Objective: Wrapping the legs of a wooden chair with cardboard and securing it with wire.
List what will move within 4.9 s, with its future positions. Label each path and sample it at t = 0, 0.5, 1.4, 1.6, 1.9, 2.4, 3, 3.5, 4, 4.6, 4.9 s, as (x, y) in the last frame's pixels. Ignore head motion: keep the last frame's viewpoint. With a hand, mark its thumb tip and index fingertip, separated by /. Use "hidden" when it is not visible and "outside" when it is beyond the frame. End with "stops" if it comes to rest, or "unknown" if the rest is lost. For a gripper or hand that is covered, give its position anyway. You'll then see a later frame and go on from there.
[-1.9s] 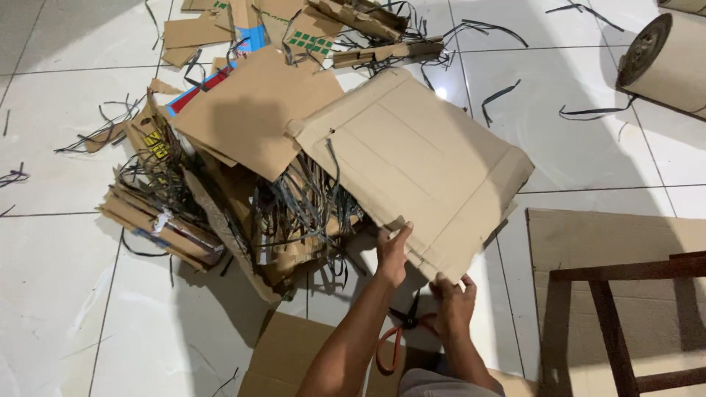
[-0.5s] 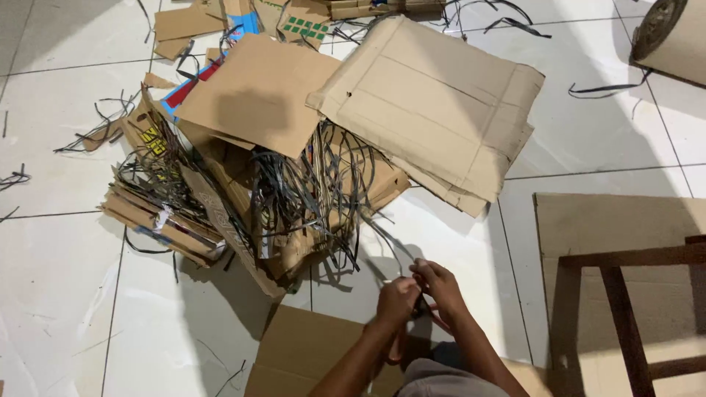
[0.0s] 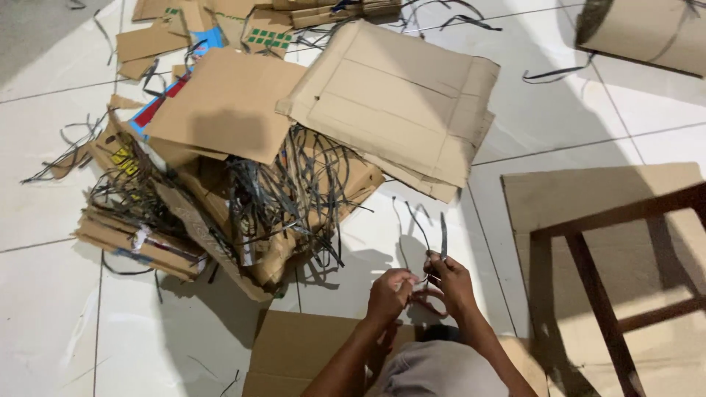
black tie strip: (443, 245) (511, 278) (610, 357) outside outside outside outside outside outside outside outside
thin black tie strip: (421, 234) (465, 301) (426, 241) (426, 241) (426, 241) (426, 241) hidden hidden hidden hidden hidden
left hand: (411, 284)/(416, 282) (459, 280)/(466, 277) (637, 341)/(622, 330) outside outside outside outside outside outside outside outside
right hand: (433, 257)/(429, 258) (499, 284)/(498, 285) (592, 372)/(585, 376) outside outside outside outside outside outside outside outside

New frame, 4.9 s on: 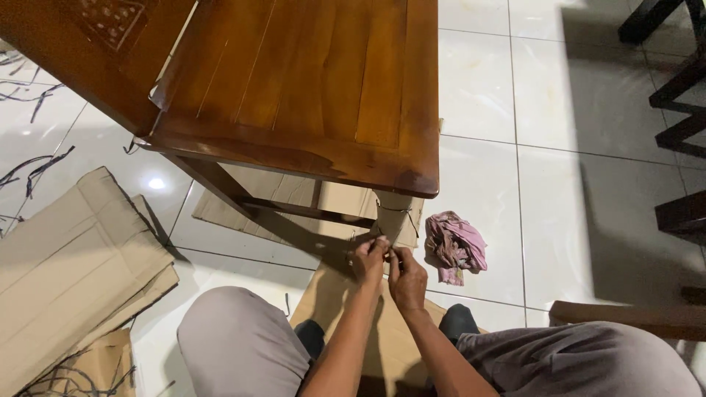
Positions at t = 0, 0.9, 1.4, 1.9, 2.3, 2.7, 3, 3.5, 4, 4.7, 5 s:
black tie strip: (388, 248) (392, 244) (392, 241) (399, 242) (401, 241) (399, 239) (393, 235) (394, 235) (396, 237) stops
left hand: (383, 239)/(384, 243) (391, 247)/(391, 246) (389, 252)/(391, 246) (400, 249)/(402, 248) (401, 243)/(401, 245) (400, 245)/(401, 247) (396, 246)/(399, 251) (388, 240)/(388, 243) (393, 239)/(391, 240) (392, 250)/(391, 247) (393, 249)/(393, 252)
right hand: (394, 254)/(391, 255) (398, 240)/(399, 236) (394, 241)/(398, 247) (408, 246)/(412, 251) (411, 248)/(416, 250) (409, 250)/(408, 245) (407, 243)/(403, 241) stops

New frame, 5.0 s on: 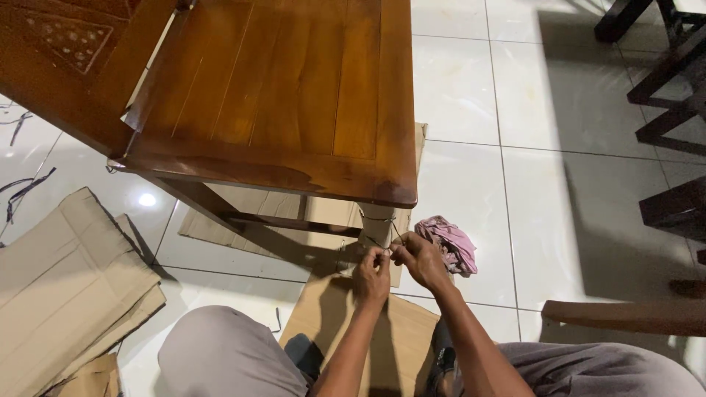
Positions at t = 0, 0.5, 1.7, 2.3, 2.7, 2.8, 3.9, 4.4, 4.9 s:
right hand: (397, 251)/(393, 248) (395, 244)/(399, 255) (398, 250)/(390, 248) (396, 251)/(388, 254) (397, 235)/(390, 238) (397, 234)/(390, 238) (386, 251)/(384, 242) (385, 249)/(384, 244) (391, 252)/(387, 244)

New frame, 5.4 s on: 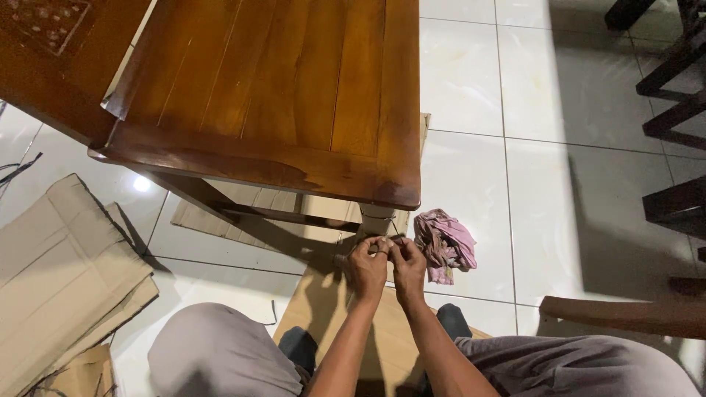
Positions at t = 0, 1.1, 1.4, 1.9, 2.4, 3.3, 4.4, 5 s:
left hand: (384, 242)/(383, 243) (385, 252)/(389, 244) (384, 257)/(388, 246) (384, 254)/(387, 242) (384, 260)/(389, 244) (380, 246)/(381, 244) stops

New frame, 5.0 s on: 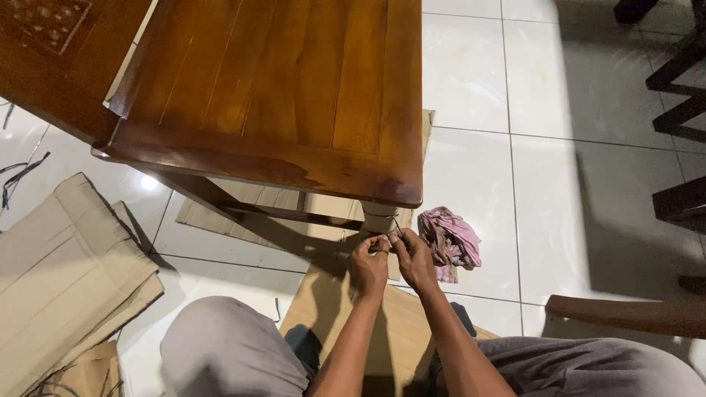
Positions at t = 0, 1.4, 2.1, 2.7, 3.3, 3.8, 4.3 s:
black tie strip: (386, 237) (392, 238) (389, 239) (390, 240) (369, 234) stops
left hand: (385, 241)/(385, 242) (392, 240)/(391, 244) (387, 236)/(389, 239) (389, 234)/(386, 237) (370, 247)/(351, 242) (375, 254)/(362, 246) (365, 258)/(367, 252)
right hand: (393, 238)/(390, 239) (403, 238)/(401, 236) (404, 240)/(396, 244) (411, 245)/(404, 246) (372, 241)/(384, 219) (378, 239)/(378, 212) (371, 240)/(376, 210)

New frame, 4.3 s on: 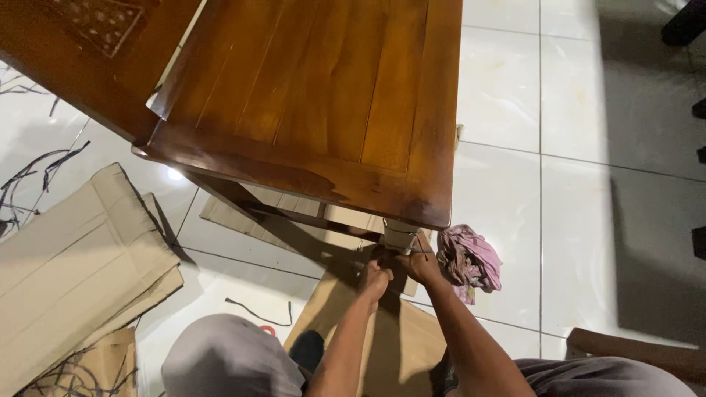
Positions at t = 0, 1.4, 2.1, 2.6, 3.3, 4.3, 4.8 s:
black tie strip: (395, 251) (393, 275) hidden hidden hidden hidden hidden
left hand: (384, 273)/(387, 268) (253, 378)/(255, 364) (232, 390)/(232, 384) outside outside outside/(186, 384) outside/(168, 395)
right hand: (393, 256)/(402, 226) (284, 354)/(283, 345) (254, 364)/(250, 349) outside/(174, 387) outside/(197, 391) (190, 370)/(192, 367) (206, 339)/(204, 342)

